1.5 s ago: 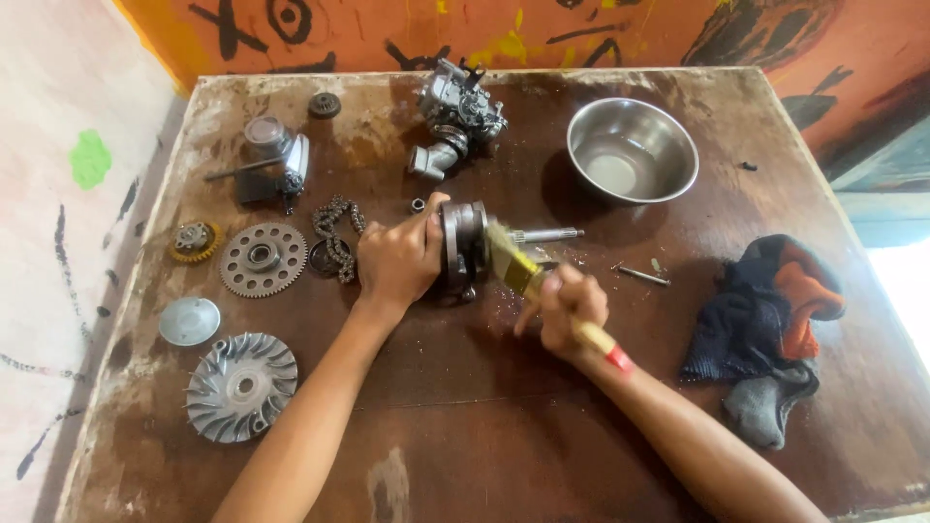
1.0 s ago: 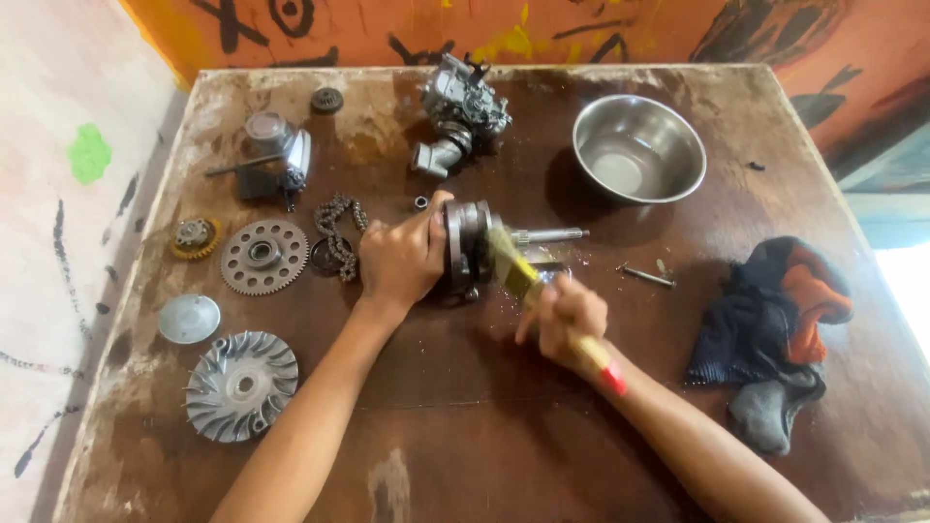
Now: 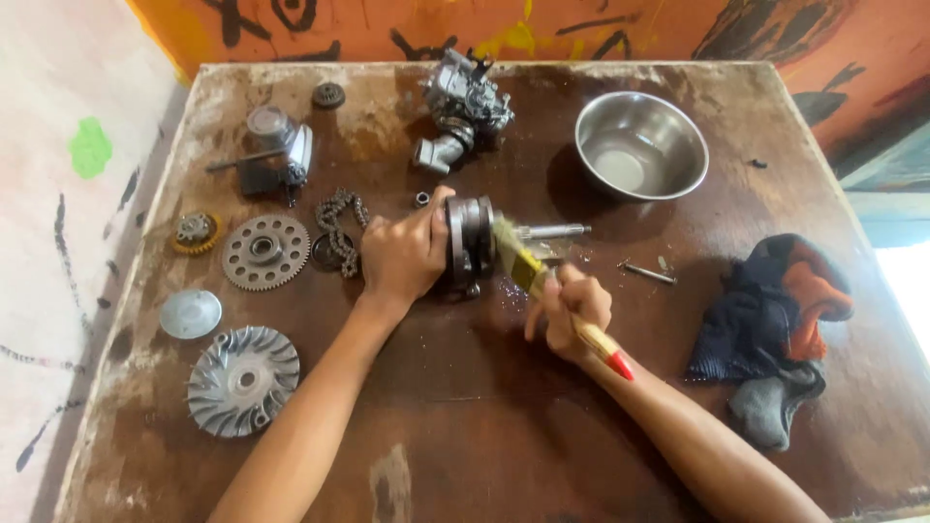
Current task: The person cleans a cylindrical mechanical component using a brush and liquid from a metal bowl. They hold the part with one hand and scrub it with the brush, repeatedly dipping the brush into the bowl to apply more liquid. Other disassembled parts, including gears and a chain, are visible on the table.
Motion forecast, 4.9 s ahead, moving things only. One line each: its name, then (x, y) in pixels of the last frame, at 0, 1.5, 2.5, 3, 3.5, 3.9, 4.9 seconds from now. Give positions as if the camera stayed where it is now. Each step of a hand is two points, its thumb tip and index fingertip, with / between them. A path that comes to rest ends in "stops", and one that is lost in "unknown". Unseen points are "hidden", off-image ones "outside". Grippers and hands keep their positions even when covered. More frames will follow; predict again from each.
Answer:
paintbrush with red-tipped wooden handle: (541, 285) (659, 132) (557, 250) (547, 265) (554, 248) (545, 258) (561, 245)
right hand: (562, 261)/(570, 281) (681, 107)/(689, 118) (566, 238)/(572, 256) (563, 248)/(569, 270) (562, 253)/(571, 275) (560, 251)/(567, 272) (571, 253)/(581, 269)

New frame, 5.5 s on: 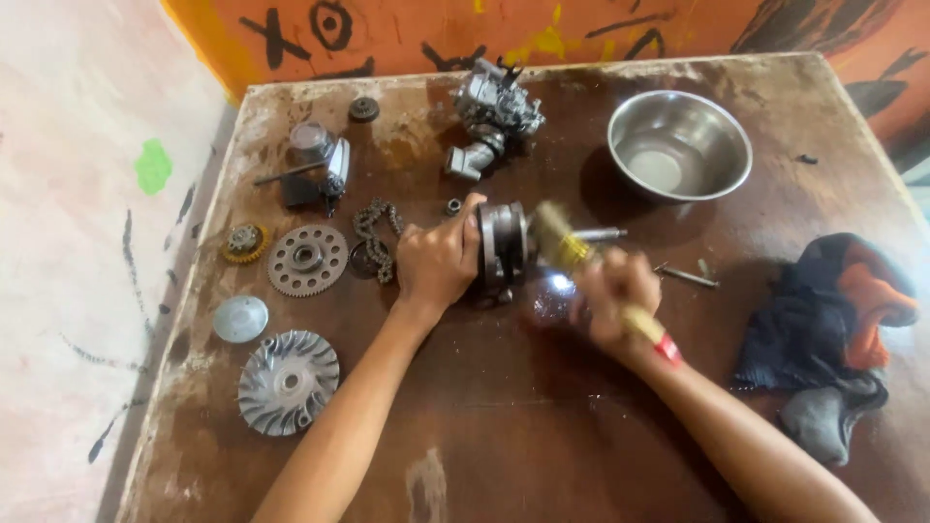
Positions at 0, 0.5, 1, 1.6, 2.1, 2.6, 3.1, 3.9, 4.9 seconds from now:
paintbrush with red-tipped wooden handle: (583, 263) (579, 272) (582, 262) (569, 296) (575, 295) (569, 297) (579, 260) (573, 279) (571, 290)
right hand: (603, 258)/(614, 278) (595, 266)/(603, 287) (593, 261)/(601, 283) (587, 275)/(597, 293) (595, 269)/(604, 289) (591, 272)/(603, 298) (595, 258)/(606, 281) (587, 266)/(595, 287) (591, 263)/(602, 291)

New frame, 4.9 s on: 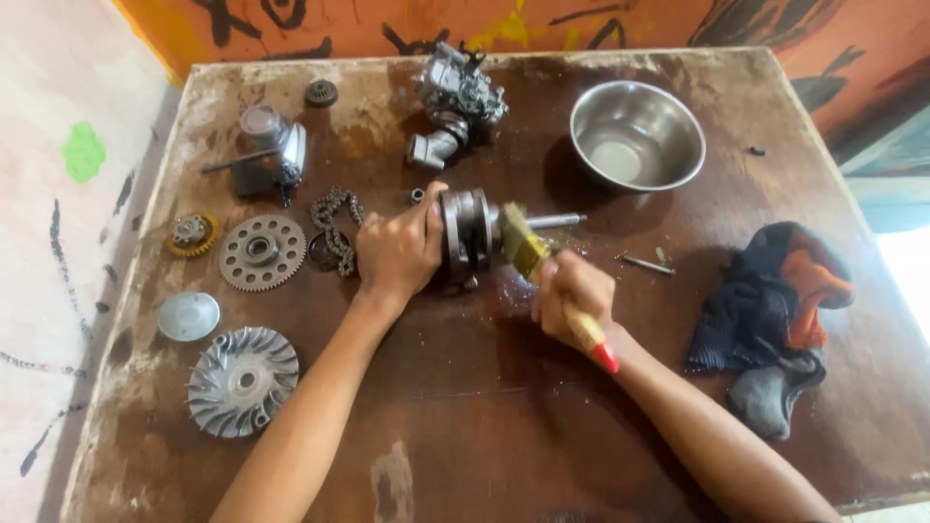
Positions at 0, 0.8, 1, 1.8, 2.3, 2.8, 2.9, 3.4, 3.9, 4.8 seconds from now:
paintbrush with red-tipped wooden handle: (541, 270) (547, 256) (546, 257) (553, 253) (553, 248) (558, 248) (559, 234) (672, 141) (651, 131) (507, 254)
right hand: (560, 243)/(572, 270) (565, 237)/(576, 265) (563, 241)/(574, 262) (568, 232)/(577, 255) (563, 234)/(574, 258) (561, 233)/(570, 253) (564, 235)/(576, 259) (685, 118)/(695, 138) (677, 105)/(682, 119) (502, 236)/(524, 274)

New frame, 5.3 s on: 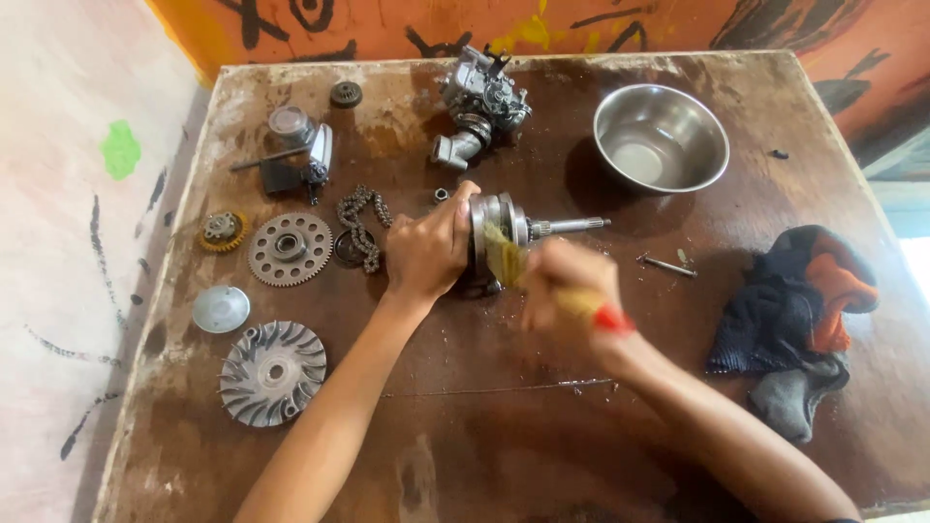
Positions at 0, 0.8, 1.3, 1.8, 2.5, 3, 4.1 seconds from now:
paintbrush with red-tipped wooden handle: (526, 272) (530, 259) (519, 271) (520, 283) (552, 263) (547, 255) (557, 255)
right hand: (521, 263)/(536, 287) (527, 237)/(541, 271) (515, 273)/(535, 285) (514, 310)/(528, 307) (558, 243)/(562, 279) (534, 250)/(544, 275) (530, 282)/(540, 294)

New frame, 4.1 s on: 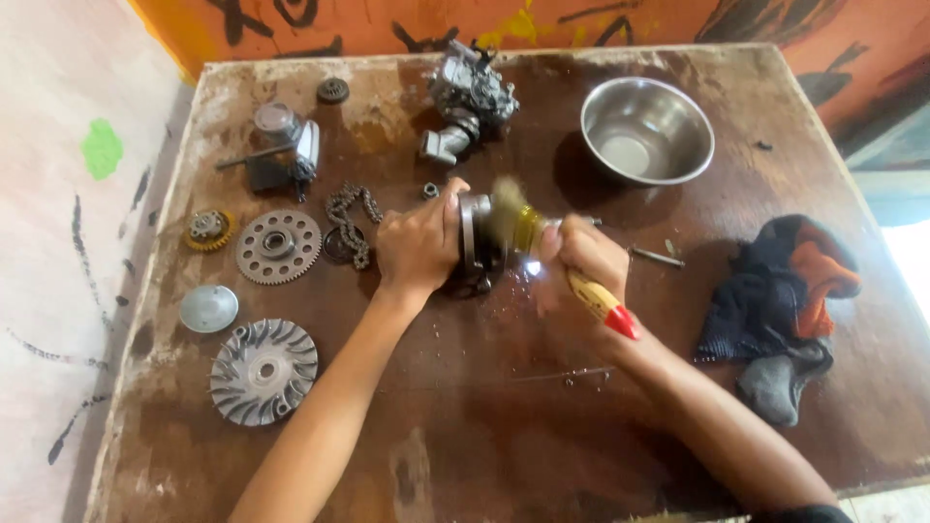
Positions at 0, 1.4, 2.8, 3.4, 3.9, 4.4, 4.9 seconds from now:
paintbrush with red-tipped wooden handle: (543, 244) (671, 122) (543, 233) (541, 236) (536, 226) (533, 246) (544, 263)
left hand: (453, 202)/(460, 183) (451, 185)/(463, 177) (488, 272)/(471, 177) (484, 286)/(467, 186) (481, 224)/(458, 159) (454, 196)/(464, 176) (449, 188)/(447, 211)
right hand: (518, 271)/(528, 283) (679, 89)/(699, 89) (542, 210)/(567, 230) (540, 221)/(559, 251) (538, 210)/(548, 239) (529, 238)/(543, 263) (548, 254)/(559, 283)

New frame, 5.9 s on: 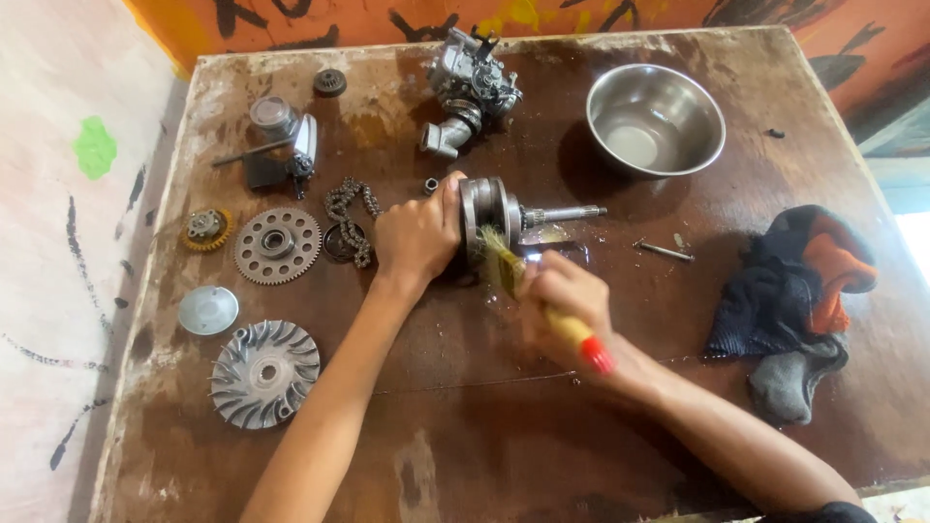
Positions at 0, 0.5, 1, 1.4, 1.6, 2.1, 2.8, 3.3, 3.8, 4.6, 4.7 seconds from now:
paintbrush with red-tipped wooden handle: (526, 285) (525, 281) (525, 282) (527, 286) (517, 292) (523, 285) (621, 181) (543, 204) (547, 250) (630, 138) (688, 107)
steel crankshaft: (488, 224) (489, 223) (489, 223) (489, 228) (493, 225) (489, 226) (491, 229) (485, 237) (490, 299) (487, 243) (487, 242)
left hand: (452, 188)/(452, 185) (451, 186)/(455, 180) (450, 184)/(460, 169) (452, 191)/(458, 182) (455, 189)/(461, 175) (451, 190)/(458, 176) (459, 217)/(446, 180) (474, 299)/(452, 182) (471, 346)/(479, 301) (456, 193)/(465, 201) (458, 191)/(466, 189)
right hand: (524, 282)/(535, 301) (519, 287)/(525, 299) (524, 279)/(532, 296) (521, 295)/(532, 305) (515, 287)/(527, 309) (519, 281)/(530, 301) (597, 199)/(587, 168) (520, 257)/(528, 224) (525, 282)/(536, 275) (635, 137)/(650, 115) (694, 96)/(721, 89)

